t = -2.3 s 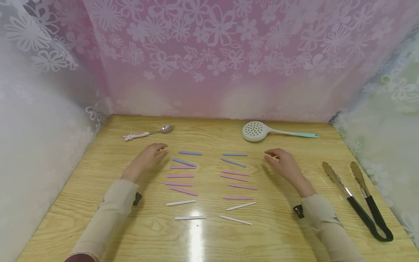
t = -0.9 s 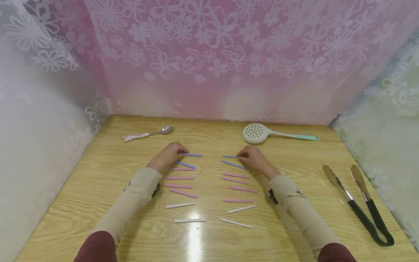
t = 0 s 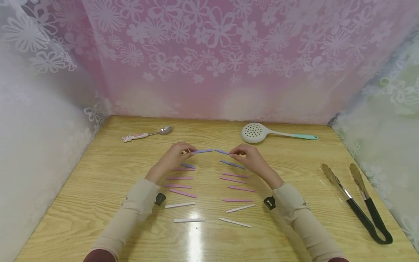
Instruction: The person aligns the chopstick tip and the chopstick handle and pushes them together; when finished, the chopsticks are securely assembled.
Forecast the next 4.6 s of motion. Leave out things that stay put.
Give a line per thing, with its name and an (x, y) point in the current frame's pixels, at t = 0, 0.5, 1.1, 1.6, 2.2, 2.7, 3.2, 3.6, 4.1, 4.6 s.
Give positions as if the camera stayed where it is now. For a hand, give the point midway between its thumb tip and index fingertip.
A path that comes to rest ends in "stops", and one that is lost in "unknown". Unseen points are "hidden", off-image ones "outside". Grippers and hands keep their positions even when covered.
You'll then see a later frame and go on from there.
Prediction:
left hand: (200, 153) (200, 154) (205, 156) (206, 156) (205, 154) (198, 155) (198, 155) (198, 156) (189, 156) (186, 163)
right hand: (234, 155) (233, 156) (231, 157) (229, 158) (232, 155) (232, 157) (231, 158) (231, 158) (236, 160) (238, 165)

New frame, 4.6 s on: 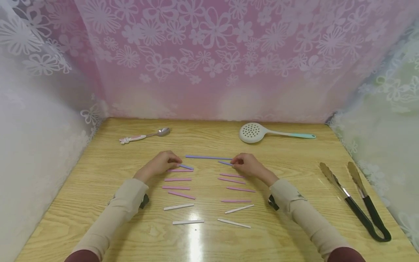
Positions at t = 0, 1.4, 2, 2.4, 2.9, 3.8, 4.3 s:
blue chopstick handle: (183, 166) (199, 163) (201, 163) (201, 162) (202, 161) (198, 158) (197, 161)
blue chopstick tip: (229, 164) (223, 165) stops
left hand: (185, 164) (199, 164) (203, 164) (204, 163) (204, 161) (195, 159) (194, 162)
right hand: (236, 165) (228, 165) (228, 166) (227, 165) (228, 162) (232, 160) (231, 164)

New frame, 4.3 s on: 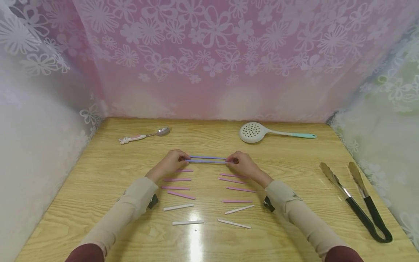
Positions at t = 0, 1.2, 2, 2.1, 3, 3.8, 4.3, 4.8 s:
pink chopstick handle: (183, 171) (183, 171) (183, 171) (183, 171) (181, 173) (196, 171) (200, 170) (201, 170)
pink chopstick tip: (232, 176) (232, 176) (232, 176) (232, 176) (232, 176) (225, 173) stops
left hand: (194, 162) (194, 162) (182, 168) (182, 169) (183, 172) (198, 170) stops
right hand: (231, 164) (230, 163) (239, 170) (239, 172) (238, 176) (232, 174) stops

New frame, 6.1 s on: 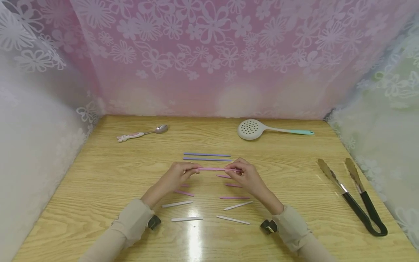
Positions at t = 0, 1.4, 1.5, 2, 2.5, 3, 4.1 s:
pink chopstick handle: (202, 169) (194, 166) stops
left hand: (204, 169) (191, 166) (191, 165) (192, 165) (192, 164) (191, 164) (181, 174)

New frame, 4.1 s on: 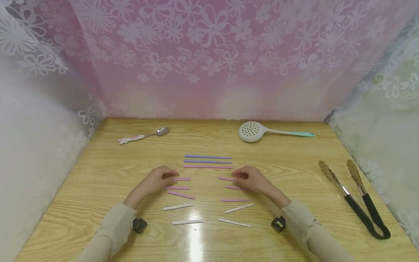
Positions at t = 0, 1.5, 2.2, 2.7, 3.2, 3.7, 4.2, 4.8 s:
pink chopstick handle: (179, 180) (192, 174) (197, 175) (200, 176) (201, 177) (200, 177) (200, 178) (196, 176)
pink chopstick tip: (230, 180) (221, 176) stops
left hand: (182, 177) (196, 175) (198, 176) (202, 178) (202, 179) (202, 178) (202, 178) (196, 177)
right hand: (237, 178) (229, 178) (229, 179) (227, 179) (227, 180) (226, 179) (227, 180) (232, 178)

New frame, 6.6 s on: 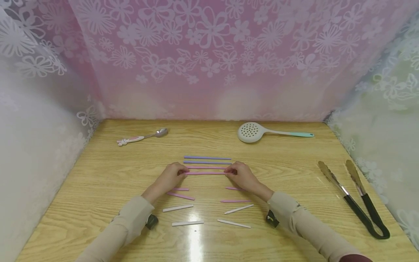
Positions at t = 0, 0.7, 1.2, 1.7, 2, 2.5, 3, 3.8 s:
pink chopstick handle: (180, 189) (180, 189) (180, 189) (177, 190) (178, 189) (179, 187) (193, 183) (198, 185)
pink chopstick tip: (234, 189) (234, 189) (234, 189) (237, 190) (238, 190) (238, 189) (228, 184) (224, 186)
left hand: (193, 174) (190, 174) (181, 184) (181, 187) (181, 188) (184, 185) (198, 182) (202, 184)
right hand: (229, 174) (234, 170) (243, 182) (244, 187) (244, 189) (244, 188) (233, 185) (231, 187)

